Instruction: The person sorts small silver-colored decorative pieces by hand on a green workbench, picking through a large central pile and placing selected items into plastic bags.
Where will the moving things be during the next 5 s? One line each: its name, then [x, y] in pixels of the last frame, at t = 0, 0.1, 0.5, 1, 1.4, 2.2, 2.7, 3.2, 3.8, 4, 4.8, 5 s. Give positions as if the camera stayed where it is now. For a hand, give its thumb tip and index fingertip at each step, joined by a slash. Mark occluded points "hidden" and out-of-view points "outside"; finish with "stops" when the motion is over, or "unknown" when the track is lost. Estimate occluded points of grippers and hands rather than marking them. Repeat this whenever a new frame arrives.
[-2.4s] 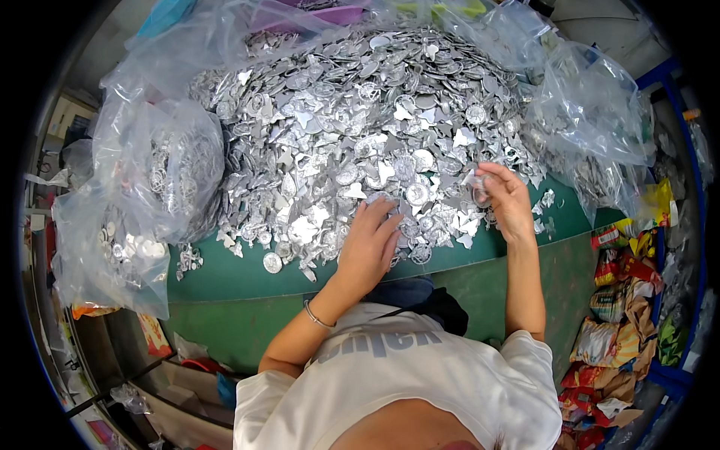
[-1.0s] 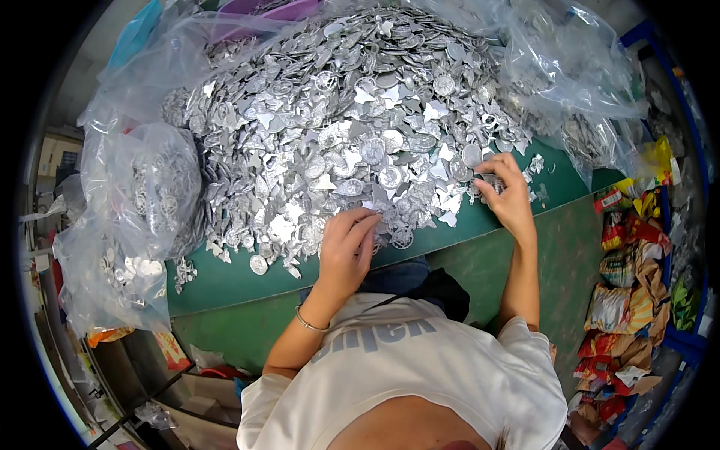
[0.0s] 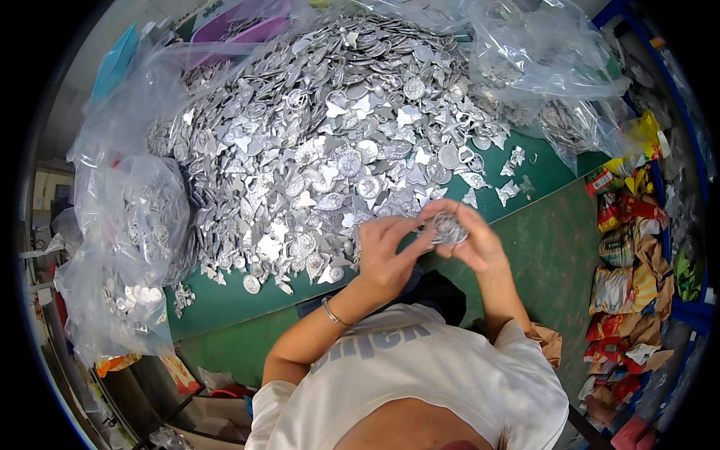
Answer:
bunch of silver openwork rings: [447, 228] [448, 236] [510, 179] [504, 156] [412, 230] [345, 296] [290, 291] [310, 287] [270, 302] [264, 305] [257, 303] [257, 304]
left hand: [420, 245]/[430, 229] [430, 244]/[442, 223] [402, 245]/[411, 226] [390, 244]/[398, 228] [377, 225]/[414, 231] [344, 269]/[357, 275] [301, 278]/[306, 270] [297, 275]/[315, 258] [277, 290]/[280, 283] [270, 291]/[263, 281] [260, 288]/[252, 281] [259, 288]/[252, 280]
right hand: [456, 206]/[433, 210] [446, 217]/[427, 214] [510, 163]/[504, 147] [483, 155]/[492, 150] [408, 239]/[400, 217] [343, 229]/[324, 216] [372, 182]/[359, 171] [322, 304]/[293, 270] [349, 216]/[340, 204] [353, 200]/[341, 189] [270, 236]/[262, 228] [257, 237]/[257, 229]

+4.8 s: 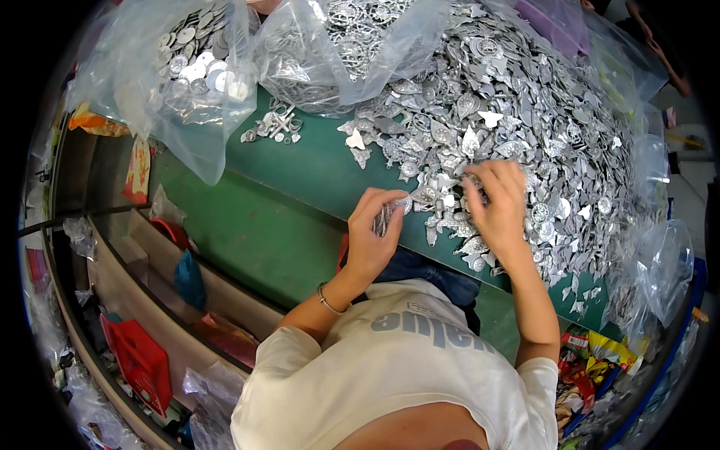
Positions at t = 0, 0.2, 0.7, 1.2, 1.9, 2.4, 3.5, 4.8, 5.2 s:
bunch of silver openwork rings: [382, 218] [383, 220] [373, 211] [368, 206] [365, 194] [368, 190] [389, 187] [396, 216] [410, 215]
bunch of silver leaf-shaped pendants: hidden hidden [478, 140] [457, 131] hidden hidden [452, 171] [473, 154] [466, 185]
left hand: [399, 209]/[404, 197] [401, 209]/[405, 197] [389, 198]/[392, 190] [384, 194]/[386, 183] [349, 168]/[380, 164] [386, 181]/[386, 163] [411, 188]/[413, 170] [397, 188]/[408, 182] [411, 186]/[419, 178]
right hand: [466, 183]/[471, 172] [432, 162]/[440, 157] [488, 134]/[479, 129] [435, 124]/[446, 121] [425, 122]/[436, 127] [420, 148]/[422, 148] [427, 173]/[424, 162] [443, 165]/[446, 163] [441, 176]/[439, 170]

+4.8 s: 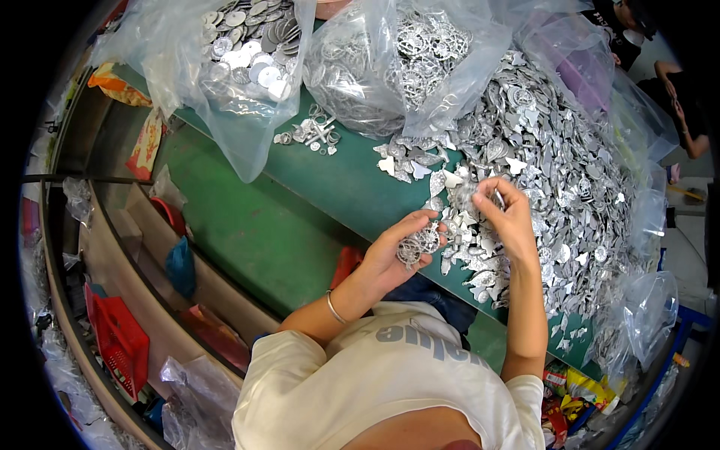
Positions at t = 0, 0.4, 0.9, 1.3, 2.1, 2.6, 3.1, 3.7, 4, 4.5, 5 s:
clear plastic bag of silver openwork rings: [405, 70] [405, 70] [405, 70] [405, 70] [409, 50] [398, 46] [417, 56] [416, 58] [411, 55] [406, 52] [435, 57]
bunch of silver openwork rings: [417, 245] [431, 246] [440, 16] hidden hidden hidden hidden hidden hidden hidden hidden
bunch of silver leaf-shaped pendants: [497, 199] [488, 227] [484, 244] [491, 249] [535, 109] [543, 30] [550, 69] hidden hidden hidden [542, 124]
left hand: [423, 219]/[434, 215] [437, 220]/[444, 213] [454, 26]/[459, 5] [442, 46]/[447, 19] outside outside outside [387, 37]/[407, 27] [365, 27]/[382, 17] outside [498, 56]/[510, 50]
right hand: [469, 205]/[471, 203] [467, 215]/[466, 209] [470, 240]/[463, 233] [479, 245]/[473, 242] [467, 48]/[484, 54] [521, 13]/[511, 24] [531, 55]/[525, 59] [479, 87]/[478, 78] [478, 78]/[493, 79] [488, 59]/[495, 33] [534, 109]/[515, 107]

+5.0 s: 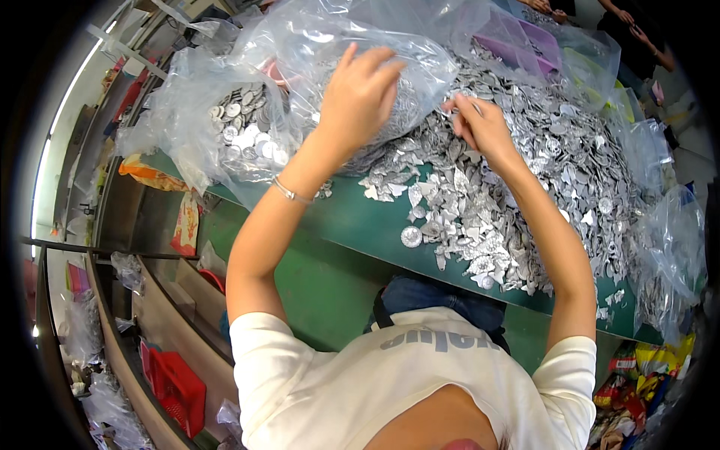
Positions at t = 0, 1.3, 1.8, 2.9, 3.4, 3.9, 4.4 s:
bunch of silver leaf-shaped pendants: [474, 107] [528, 201] hidden [519, 261] [517, 252] [562, 265] hidden
left hand: [395, 74]/[400, 65] [426, 198]/[426, 185] [447, 217]/[452, 200] [478, 246]/[490, 238] [515, 284]/[518, 236] [425, 235]/[423, 219] [466, 231]/[473, 221]
right hand: [459, 98]/[448, 104] [529, 182]/[526, 179] [470, 225]/[478, 209] [516, 232]/[514, 245] [522, 232]/[520, 228] [570, 236]/[567, 229] [518, 260]/[523, 252]

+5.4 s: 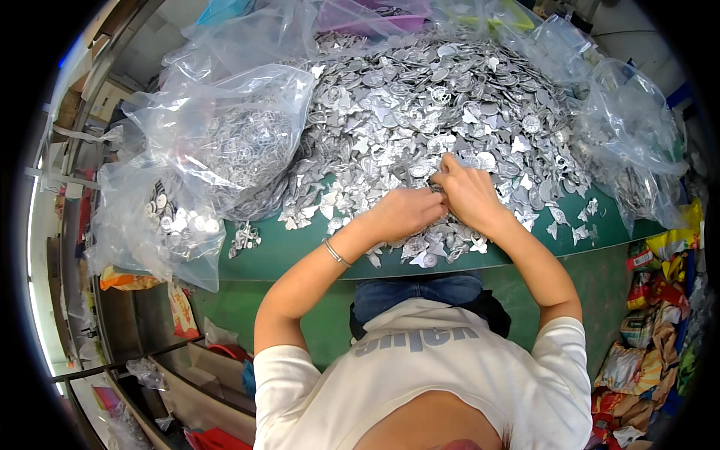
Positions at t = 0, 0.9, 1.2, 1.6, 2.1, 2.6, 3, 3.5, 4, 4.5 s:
bunch of silver leaf-shaped pendants: hidden [502, 177] [466, 186] [481, 195] [490, 196] [517, 209] [514, 211] [502, 212] [544, 211] [637, 220]
left hand: [435, 217]/[442, 210] [422, 204]/[426, 185] [470, 193]/[458, 171] [469, 198]/[441, 161] [483, 212]/[474, 149] [443, 198]/[441, 191] [464, 199]/[448, 196] [477, 190]/[473, 183] [472, 213]/[485, 204] [407, 224]/[418, 218]
right hand: [442, 192]/[445, 186] [505, 154]/[492, 148] [475, 176]/[470, 173] [498, 176]/[485, 170] [505, 183]/[491, 173] [522, 180]/[523, 173] [513, 184]/[517, 174] [506, 188]/[508, 177] [559, 172]/[553, 170] [656, 203]/[658, 203]

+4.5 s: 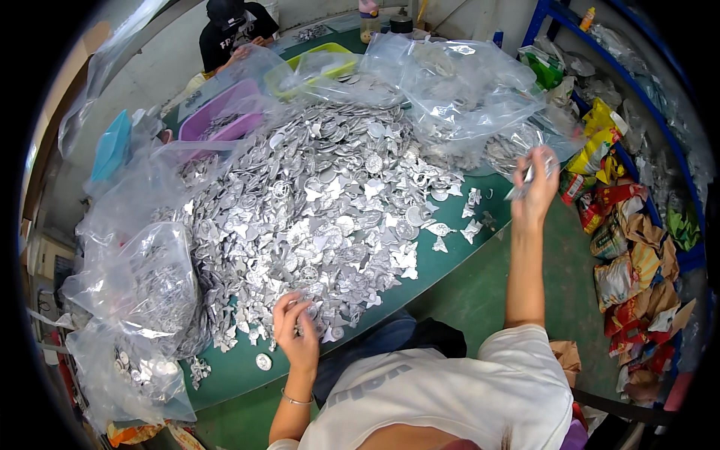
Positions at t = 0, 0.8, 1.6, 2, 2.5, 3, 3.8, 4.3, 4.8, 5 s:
stack of round silver medallions: hidden hidden hidden hidden [398, 218] [402, 224] [412, 237] [407, 246] [406, 253] [412, 260]
round silver medallion: hidden hidden [442, 219] [434, 224] [461, 198] [434, 235] [430, 228] hidden hidden hidden
left hand: [303, 311]/[308, 303] [331, 306]/[329, 291] [393, 255]/[392, 229] [416, 238]/[411, 233] [387, 211]/[399, 209] [394, 225]/[401, 213] [404, 223]/[416, 225] [411, 235]/[416, 227] [402, 231]/[414, 229] [413, 243]/[418, 231]
right hand: [536, 150]/[540, 148] [468, 176]/[469, 167] [467, 199]/[469, 194] [436, 226]/[441, 209] [457, 199]/[455, 195] [432, 243]/[437, 223] [431, 226]/[434, 222] [437, 195]/[449, 189] [414, 212]/[412, 202] [404, 206]/[403, 182]

